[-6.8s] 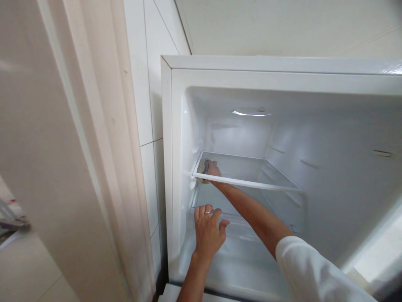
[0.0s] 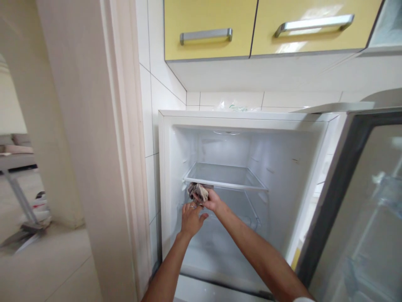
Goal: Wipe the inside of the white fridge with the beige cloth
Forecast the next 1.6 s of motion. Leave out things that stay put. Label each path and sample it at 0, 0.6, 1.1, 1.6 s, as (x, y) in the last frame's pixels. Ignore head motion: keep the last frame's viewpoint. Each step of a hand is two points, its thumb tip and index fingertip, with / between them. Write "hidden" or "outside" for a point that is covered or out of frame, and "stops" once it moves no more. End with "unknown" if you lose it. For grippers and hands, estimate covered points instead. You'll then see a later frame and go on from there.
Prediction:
beige patterned cloth: (199, 194) (231, 205) (223, 217) (225, 209)
left hand: (205, 214)/(203, 208) (200, 209)/(201, 201) (195, 221)/(205, 206) (244, 250)/(219, 212)
right hand: (198, 189)/(198, 188) (240, 206)/(231, 199) (240, 215)/(230, 223) (222, 225)/(240, 199)

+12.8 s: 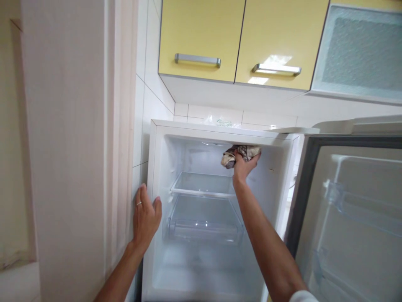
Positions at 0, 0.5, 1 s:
beige patterned cloth: (240, 154) (223, 152) (187, 148)
right hand: (236, 151)/(257, 149) (221, 148)/(235, 148) (188, 144)/(193, 143)

